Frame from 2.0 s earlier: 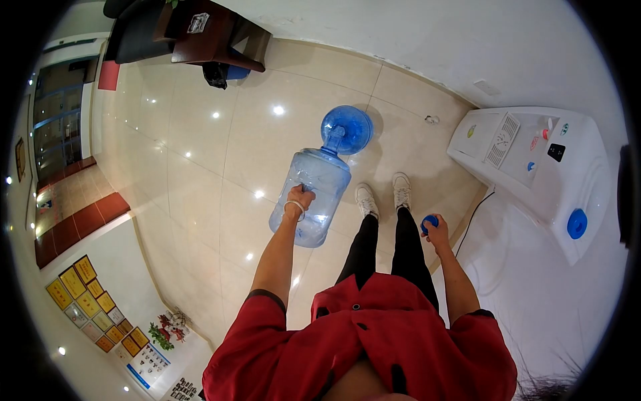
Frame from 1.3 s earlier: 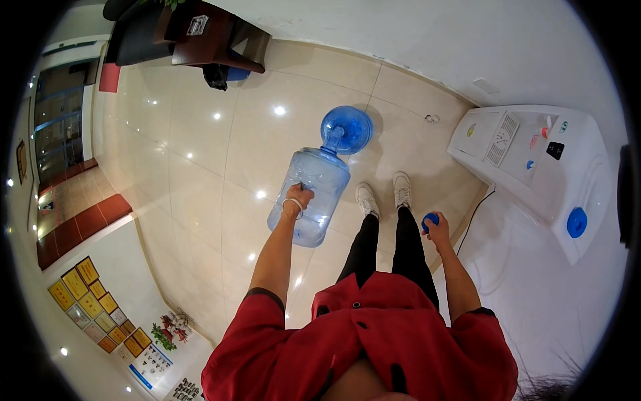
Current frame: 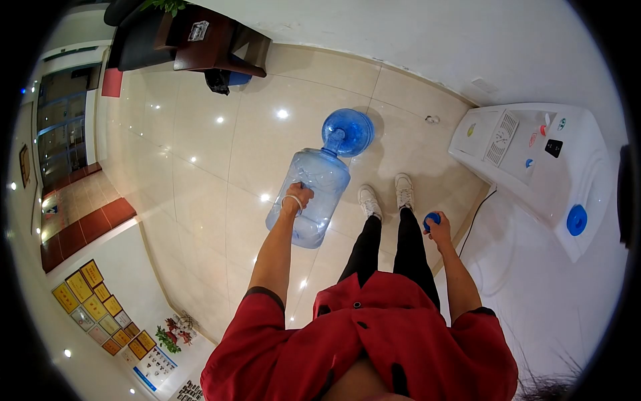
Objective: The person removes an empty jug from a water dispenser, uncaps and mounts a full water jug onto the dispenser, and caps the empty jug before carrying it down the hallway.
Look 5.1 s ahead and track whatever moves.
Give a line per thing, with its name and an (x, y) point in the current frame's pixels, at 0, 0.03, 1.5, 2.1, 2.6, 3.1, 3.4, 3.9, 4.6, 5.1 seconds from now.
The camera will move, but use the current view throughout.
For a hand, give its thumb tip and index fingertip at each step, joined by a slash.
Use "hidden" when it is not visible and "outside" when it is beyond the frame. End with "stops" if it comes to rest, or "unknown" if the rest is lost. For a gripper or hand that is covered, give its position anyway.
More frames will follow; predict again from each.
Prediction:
pale blue translucent water jug: (311, 191) (311, 191) (308, 189) (305, 187) (302, 184) (299, 174) (300, 171) (300, 172) (272, 219) (250, 261)
blue jug cap: (432, 220) (432, 219) (436, 220) (440, 220) (443, 217) (446, 215) (450, 216) (454, 211) (405, 230) (248, 289)
left hand: (310, 195)/(306, 195) (310, 195)/(306, 194) (307, 190)/(303, 188) (305, 185)/(302, 184) (301, 180)/(301, 182) (303, 163)/(301, 167) (305, 162)/(303, 165) (308, 159)/(305, 165) (271, 231)/(268, 228) (246, 280)/(241, 273)
right hand: (428, 220)/(431, 214) (428, 220)/(431, 214) (434, 220)/(436, 215) (438, 219)/(440, 214) (440, 216)/(443, 211) (443, 214)/(446, 208) (447, 216)/(449, 210) (452, 209)/(453, 204) (401, 229)/(405, 219) (249, 297)/(233, 265)

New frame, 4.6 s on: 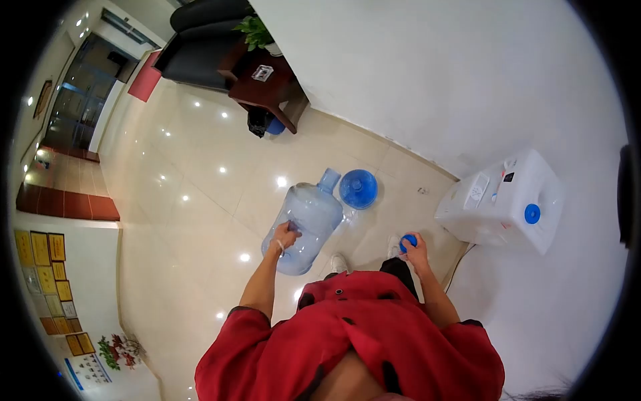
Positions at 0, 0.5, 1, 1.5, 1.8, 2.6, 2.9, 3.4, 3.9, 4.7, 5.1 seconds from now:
pale blue translucent water jug: (303, 225) (287, 243) (291, 236) (303, 242) (314, 242) (316, 245) (321, 252) (327, 266) (331, 276) (497, 165) (605, 144)
blue jug cap: (408, 243) (351, 193) (343, 212) (361, 218) (379, 231) (385, 245) (387, 270) (398, 294) (407, 325) (581, 211) (581, 268)
blue jug cap: (532, 214) (532, 214) (532, 214) (532, 214) (532, 214) (532, 214) (532, 214) (532, 214) (532, 214) (522, 238) (470, 298)
left hand: (300, 234)/(296, 233) (279, 260)/(275, 254) (281, 255)/(280, 246) (282, 258)/(279, 254) (285, 256)/(283, 252) (285, 257)/(282, 252) (284, 258)/(282, 255) (289, 267)/(286, 261) (291, 275)/(291, 268) (505, 230)/(501, 168) (593, 253)/(606, 231)
right hand: (405, 241)/(407, 235) (350, 198)/(340, 181) (337, 240)/(321, 209) (351, 246)/(364, 209) (375, 247)/(391, 216) (381, 266)/(395, 246) (377, 290)/(393, 261) (390, 321)/(414, 293) (381, 356)/(411, 324) (535, 278)/(562, 268) (483, 326)/(496, 323)

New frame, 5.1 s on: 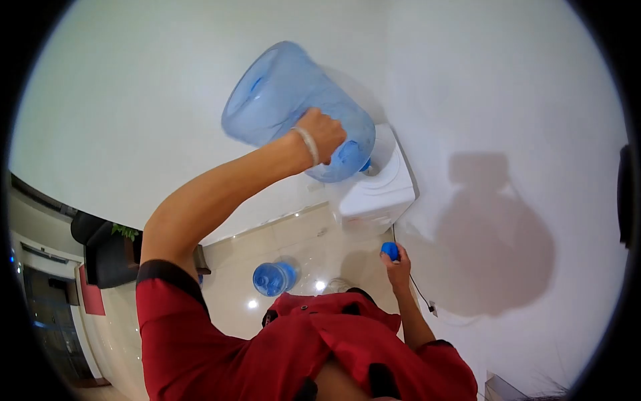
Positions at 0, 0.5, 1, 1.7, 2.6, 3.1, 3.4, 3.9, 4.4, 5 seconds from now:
pale blue translucent water jug: (297, 110) (371, 112) (292, 236) stops
deep blue water jug: (273, 278) (273, 278) (273, 278) (273, 278) (273, 278) (273, 278) (273, 278) (276, 289) (271, 295) (280, 287)
blue jug cap: (390, 251) (394, 268) (378, 231) (307, 239) (416, 70) (301, 170) (271, 274) (278, 278) (273, 284) (280, 273)
left hand: (328, 162)/(321, 146) (390, 178)/(388, 171) (341, 227)/(352, 216) (310, 347)/(312, 347) (320, 314)/(321, 314) (330, 342)/(330, 342) (348, 352)/(338, 352) (345, 356)/(337, 357) unknown
right hand: (383, 255)/(394, 243) (387, 269)/(398, 260) (370, 239)/(380, 223) (304, 248)/(304, 229) (409, 70)/(423, 56) (305, 181)/(293, 158) (276, 275)/(261, 272) (282, 281)/(270, 276) (267, 290)/(272, 278) (277, 282)/(283, 269)

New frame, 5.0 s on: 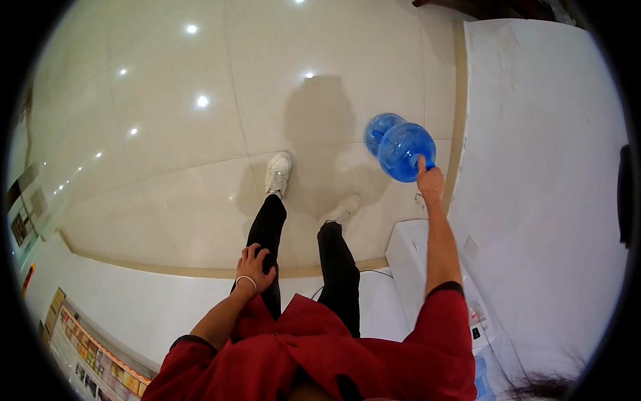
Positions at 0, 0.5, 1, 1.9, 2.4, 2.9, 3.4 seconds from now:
blue jug cap: (427, 164) (424, 163) (422, 168) (424, 164) (424, 167) (419, 169) (414, 169)
right hand: (416, 158)/(430, 173) (418, 157)/(433, 170) (408, 173)/(433, 168) (419, 156)/(431, 169) (409, 165)/(432, 168) (395, 223)/(406, 214) (353, 278)/(362, 269)

